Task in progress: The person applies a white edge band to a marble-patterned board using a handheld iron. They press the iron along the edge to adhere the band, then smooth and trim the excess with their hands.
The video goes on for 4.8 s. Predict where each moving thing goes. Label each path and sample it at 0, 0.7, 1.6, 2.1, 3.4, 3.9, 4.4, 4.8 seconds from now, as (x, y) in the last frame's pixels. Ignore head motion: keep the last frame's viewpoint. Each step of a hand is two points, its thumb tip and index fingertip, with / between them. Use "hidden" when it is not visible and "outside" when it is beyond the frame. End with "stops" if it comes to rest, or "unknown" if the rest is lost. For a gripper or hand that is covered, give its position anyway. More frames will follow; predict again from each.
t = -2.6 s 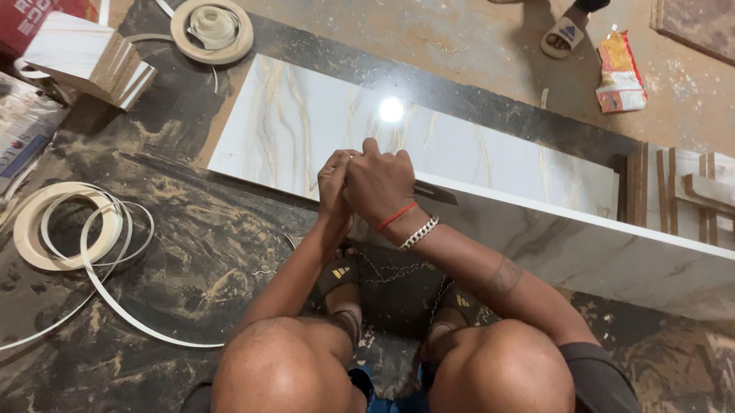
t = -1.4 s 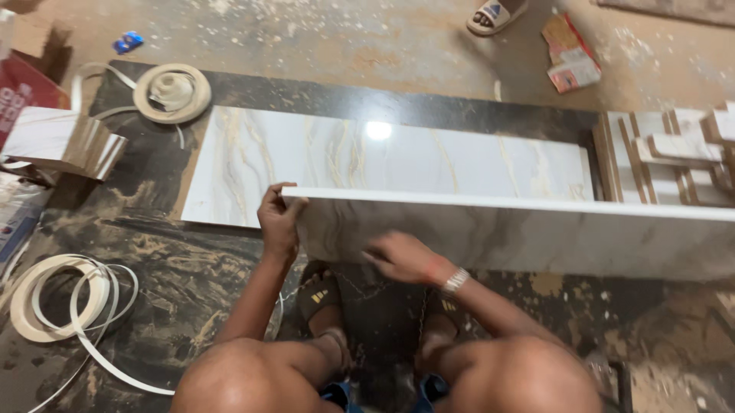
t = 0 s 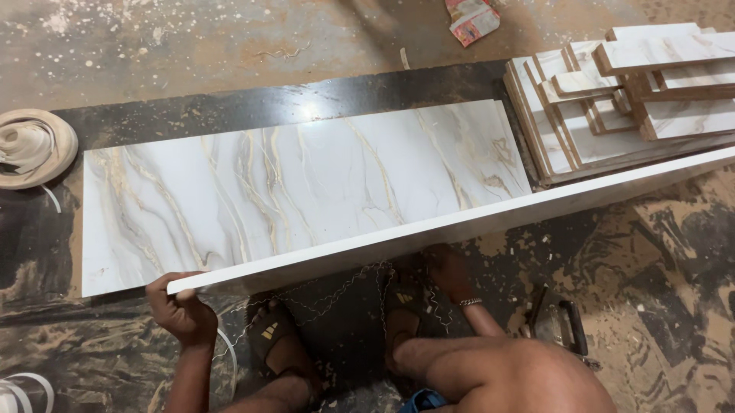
left hand: (185, 291)/(183, 280) (196, 275)/(193, 278) (295, 271)/(269, 257) (302, 266)/(264, 264) (326, 267)/(277, 272) (262, 278)/(216, 285) (322, 254)/(281, 261) (319, 252)/(281, 258)
right hand: (426, 254)/(423, 246) (431, 271)/(442, 253) (339, 264)/(352, 243) (381, 249)/(418, 234) (354, 262)/(397, 243) (374, 259)/(418, 240) (372, 249)/(414, 233) (373, 250)/(415, 233)

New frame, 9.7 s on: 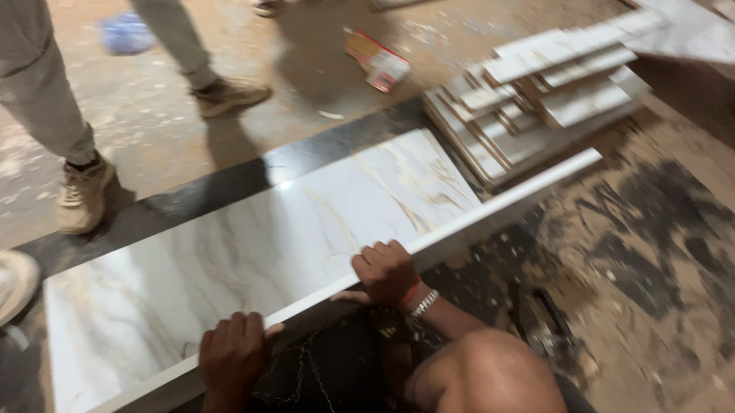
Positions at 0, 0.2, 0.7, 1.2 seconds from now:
left hand: (277, 322)/(250, 334) (275, 324)/(247, 340) (274, 328)/(242, 347) (280, 319)/(249, 337)

